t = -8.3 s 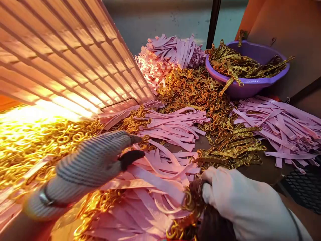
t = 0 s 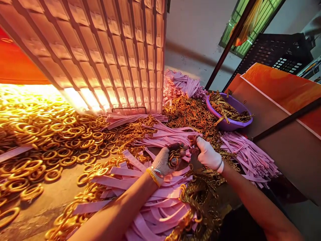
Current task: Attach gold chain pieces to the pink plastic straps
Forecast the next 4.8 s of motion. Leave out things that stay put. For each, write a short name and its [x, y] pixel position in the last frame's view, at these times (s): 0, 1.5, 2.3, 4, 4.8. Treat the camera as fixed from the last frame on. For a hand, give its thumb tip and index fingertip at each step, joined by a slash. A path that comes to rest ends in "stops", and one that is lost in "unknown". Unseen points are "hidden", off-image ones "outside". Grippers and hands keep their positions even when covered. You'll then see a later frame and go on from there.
handful of gold rings: [174, 159] [173, 155] hidden hidden [174, 173]
gold chain piece: [193, 146] [199, 145] [196, 151] [183, 190] hidden
pink plastic strap: hidden hidden [187, 156] [159, 167] hidden
left hand: [180, 147]/[184, 146] [183, 146]/[180, 150] [187, 157]/[185, 158] [148, 153]/[147, 146] [182, 159]/[187, 156]
right hand: [191, 149]/[186, 140] [197, 145]/[195, 148] [194, 154]/[195, 157] [194, 193]/[195, 187] [200, 157]/[196, 155]

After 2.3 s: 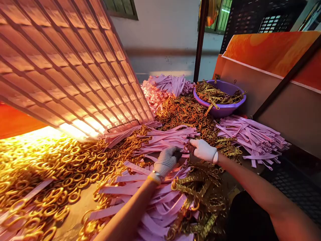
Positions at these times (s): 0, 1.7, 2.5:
gold chain piece: [189, 145] [177, 184] hidden
pink plastic strap: [182, 151] [150, 169] hidden
left hand: [183, 153]/[182, 154] [136, 159]/[137, 153] [175, 156]/[181, 152]
right hand: [188, 148]/[190, 150] [188, 184]/[190, 179] [192, 149]/[190, 149]

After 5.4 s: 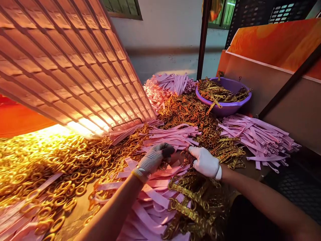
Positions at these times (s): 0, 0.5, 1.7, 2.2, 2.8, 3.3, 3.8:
handful of gold rings: [164, 163] [161, 167] hidden hidden [155, 165] [147, 163] [148, 165]
gold chain piece: hidden [180, 157] [181, 153] [180, 159] [179, 185] hidden hidden
pink plastic strap: hidden [172, 160] [175, 166] [171, 174] [157, 202] hidden hidden
left hand: [176, 149]/[172, 153] [172, 150]/[170, 155] [177, 160]/[176, 165] [177, 163]/[175, 168] [156, 150]/[158, 148] [144, 146]/[150, 143] [153, 151]/[154, 147]

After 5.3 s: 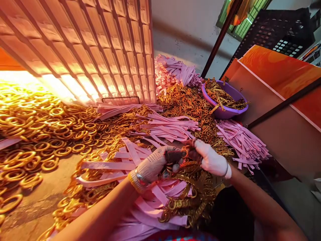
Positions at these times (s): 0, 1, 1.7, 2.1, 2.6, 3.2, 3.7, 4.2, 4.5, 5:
handful of gold rings: [169, 171] hidden hidden hidden hidden hidden hidden hidden [158, 186] [174, 197]
gold chain piece: [187, 154] [212, 138] [202, 139] [189, 159] [186, 159] [189, 170] hidden hidden hidden hidden
pink plastic strap: hidden hidden hidden [183, 146] [179, 151] [175, 156] hidden hidden hidden hidden
gold chain piece: hidden hidden hidden hidden hidden hidden hidden [182, 115] [181, 153] [185, 172]
left hand: [186, 153]/[181, 164] [190, 128]/[186, 134] [187, 123]/[181, 125] [192, 157]/[184, 164] [191, 170]/[185, 173] [156, 156]/[158, 157] [152, 170]/[153, 173] [161, 169]/[155, 174] [173, 160]/[170, 166] [186, 168]/[183, 166]
right hand: [192, 153]/[186, 147] [209, 135]/[206, 138] [203, 146]/[199, 143] [197, 164]/[189, 158] [197, 169]/[188, 161] [204, 170]/[195, 163] [183, 116]/[182, 114] [184, 117]/[178, 115] [178, 165]/[177, 160] [191, 170]/[187, 166]

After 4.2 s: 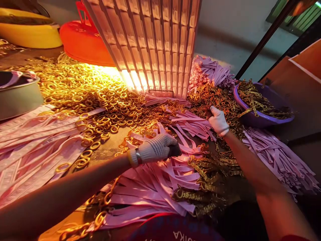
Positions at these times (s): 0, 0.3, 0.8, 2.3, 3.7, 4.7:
handful of gold rings: hidden [175, 166] [187, 181] hidden hidden hidden
gold chain piece: [207, 112] [200, 145] [200, 164] [231, 141] [205, 151] [197, 164]
pink plastic strap: hidden hidden hidden hidden [200, 147] [173, 158]
left hand: [180, 155]/[174, 157] [192, 149]/[188, 154] [203, 159]/[199, 158] [228, 120]/[224, 118] [210, 160]/[204, 163] unknown
right hand: [208, 114]/[203, 112] [195, 154]/[195, 151] [206, 165]/[204, 160] [231, 143]/[226, 140] [213, 163]/[209, 154] [197, 169]/[201, 162]

